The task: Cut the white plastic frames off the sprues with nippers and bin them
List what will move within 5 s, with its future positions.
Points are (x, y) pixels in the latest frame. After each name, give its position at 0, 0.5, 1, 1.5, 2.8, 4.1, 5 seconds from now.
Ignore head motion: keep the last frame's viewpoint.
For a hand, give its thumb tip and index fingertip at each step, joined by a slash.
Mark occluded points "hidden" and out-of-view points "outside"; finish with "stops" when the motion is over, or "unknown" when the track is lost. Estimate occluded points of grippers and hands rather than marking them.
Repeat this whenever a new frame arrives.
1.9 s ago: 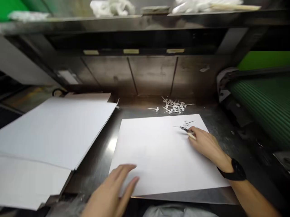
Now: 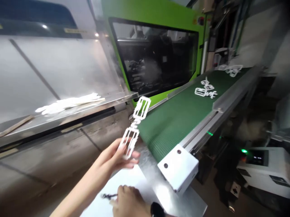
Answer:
cream-handled nippers: (110, 197) (128, 180) (115, 189) (113, 195) (117, 197) stops
white plastic frame: (129, 143) outside outside outside outside outside outside
white plastic frame: (142, 108) (117, 177) (110, 188) (42, 211) (53, 206) (70, 203) (116, 189)
white S-shaped plastic sprue: (136, 123) (111, 205) outside outside outside outside outside
left hand: (129, 143)/(132, 140) outside outside outside outside outside outside
right hand: (115, 207)/(117, 195) (115, 184)/(116, 189) (101, 197)/(107, 205) (107, 209)/(109, 216) (111, 211)/outside (113, 213)/outside (114, 196)/(112, 194)

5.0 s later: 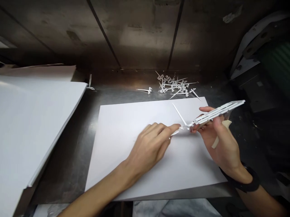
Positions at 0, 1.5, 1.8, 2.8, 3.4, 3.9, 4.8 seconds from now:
cream-handled nippers: (224, 122) (254, 111) (250, 111) (236, 111) (222, 116) (199, 134) (186, 139)
white plastic frame: (174, 133) (167, 124) (170, 123) (159, 128) (154, 126) (162, 137) (162, 136)
white plastic frame: (219, 112) (219, 113) (221, 112) (197, 81) (151, 80) (183, 90) (184, 95)
white S-shaped plastic sprue: (185, 125) (191, 119) (195, 117) (173, 110) (152, 102) (170, 115) (171, 116)
left hand: (170, 137)/(179, 128) (167, 132)/(164, 108) (171, 135)/(163, 108) (166, 128)/(168, 120) (147, 108)/(166, 110) (161, 122)/(171, 128) (160, 121)/(170, 134)
right hand: (213, 116)/(202, 111) (240, 110)/(238, 113) (240, 109)/(237, 114) (229, 110)/(217, 110) (203, 125)/(199, 119) (184, 135)/(187, 142) (183, 139)/(186, 145)

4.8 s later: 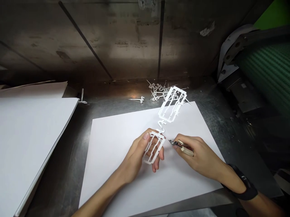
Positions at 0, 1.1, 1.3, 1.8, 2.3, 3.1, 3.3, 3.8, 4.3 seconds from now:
cream-handled nippers: (180, 146) (184, 148) (184, 151) (184, 153) (181, 151) (188, 141) (188, 146) (198, 146) (192, 132)
white plastic frame: (154, 148) (156, 148) (157, 149) (157, 150) (154, 148) (153, 135) (146, 140) (148, 143) (153, 148)
white plastic frame: (172, 104) (187, 121) (187, 125) (185, 129) (161, 127) (161, 127) (164, 144) (170, 152) (171, 151)
white S-shaped plastic sprue: (161, 126) (171, 137) (172, 139) (171, 141) hidden hidden hidden (175, 136) (175, 127)
left hand: (150, 132)/(162, 144) (169, 148)/(170, 155) (169, 152)/(169, 161) (167, 152)/(168, 162) (165, 151)/(165, 159) (160, 137)/(161, 132) (161, 141)/(164, 135) (154, 132)/(164, 133) (164, 137)/(177, 140)
right hand: (177, 147)/(180, 153) (177, 151)/(180, 155) (174, 157)/(181, 163) (174, 159)/(185, 166) (173, 155)/(190, 164) (177, 144)/(179, 148) (174, 148)/(170, 138) (178, 147)/(181, 149) (176, 141)/(181, 150)

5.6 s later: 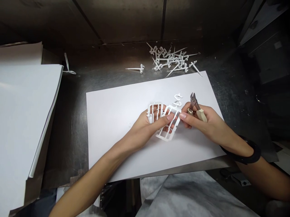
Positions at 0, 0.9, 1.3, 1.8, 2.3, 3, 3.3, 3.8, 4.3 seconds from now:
cream-handled nippers: (196, 107) (187, 117) (188, 117) (187, 118) (190, 117) (187, 125) (186, 126) (184, 122) (191, 118)
white plastic frame: (156, 114) (146, 111) (148, 113) (149, 115) (133, 97) (151, 123) (151, 123) (150, 119) (157, 120)
white plastic frame: (169, 123) (159, 109) (160, 112) (160, 113) (160, 118) (159, 130) (158, 130) (158, 121) (168, 121)
white S-shaped plastic sprue: (178, 100) (178, 98) (181, 100) (183, 103) (186, 101) (177, 111) (178, 112) (154, 103) (154, 103)
left hand: (176, 115)/(178, 115) (167, 113)/(161, 107) (167, 117)/(163, 108) (169, 115)/(165, 112) (146, 95)/(143, 87) (172, 125)/(172, 130) (170, 125)/(170, 133) (168, 120)/(170, 125) (177, 118)/(178, 116)
right hand: (178, 116)/(183, 122) (178, 121)/(189, 126) (179, 121)/(190, 126) (180, 121)/(191, 127) (182, 121)/(192, 128) (178, 133)/(191, 139) (177, 136)/(189, 139) (175, 125)/(192, 133) (173, 123)/(181, 129)

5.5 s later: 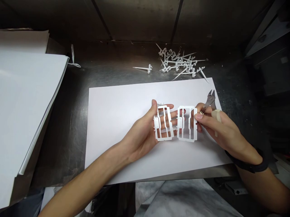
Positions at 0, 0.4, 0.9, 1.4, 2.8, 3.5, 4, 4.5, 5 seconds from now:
cream-handled nippers: (211, 105) (212, 104) (213, 104) (216, 102) (211, 107) (214, 103) (215, 103) (214, 102) (215, 99)
white plastic frame: (164, 123) (166, 124) (166, 125) (161, 118) (162, 120) (160, 120) (174, 127) (173, 124) (164, 120)
white plastic frame: (187, 124) (187, 120) (188, 123) (182, 112) (182, 113) (187, 112) (206, 106) (205, 104) (199, 105)
left hand: (160, 99)/(172, 107) (164, 103)/(183, 109) (160, 102)/(186, 109) (150, 93)/(176, 98) (151, 94)/(179, 99) (157, 99)/(177, 103) (160, 99)/(180, 108) (166, 108)/(181, 106) (171, 109)/(173, 106)
right hand: (194, 114)/(199, 122) (196, 112)/(198, 118) (196, 114)/(201, 122) (201, 109)/(196, 120) (195, 115)/(193, 122) (197, 114)/(198, 117) (201, 113)/(204, 118) (202, 112)/(204, 118) (201, 107)/(205, 116)

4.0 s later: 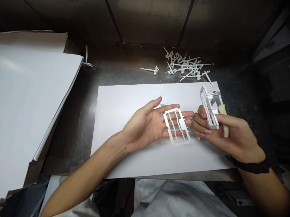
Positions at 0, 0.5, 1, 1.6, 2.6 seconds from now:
cream-handled nippers: (218, 105) (217, 104) (219, 102) (218, 108) (173, 131)
white plastic frame: (177, 126) (176, 123) (167, 118) (162, 126) (150, 120)
white plastic frame: (209, 107) (208, 106) (202, 107) (193, 110) (154, 95)
left hand: (165, 99)/(184, 108) (170, 107)/(185, 106) (175, 108)/(177, 106) (175, 112)/(179, 109) (145, 94)/(161, 94)
right hand: (204, 114)/(207, 119) (205, 113)/(207, 119) (204, 109)/(208, 118) (199, 114)/(200, 117) (176, 130)/(171, 128)

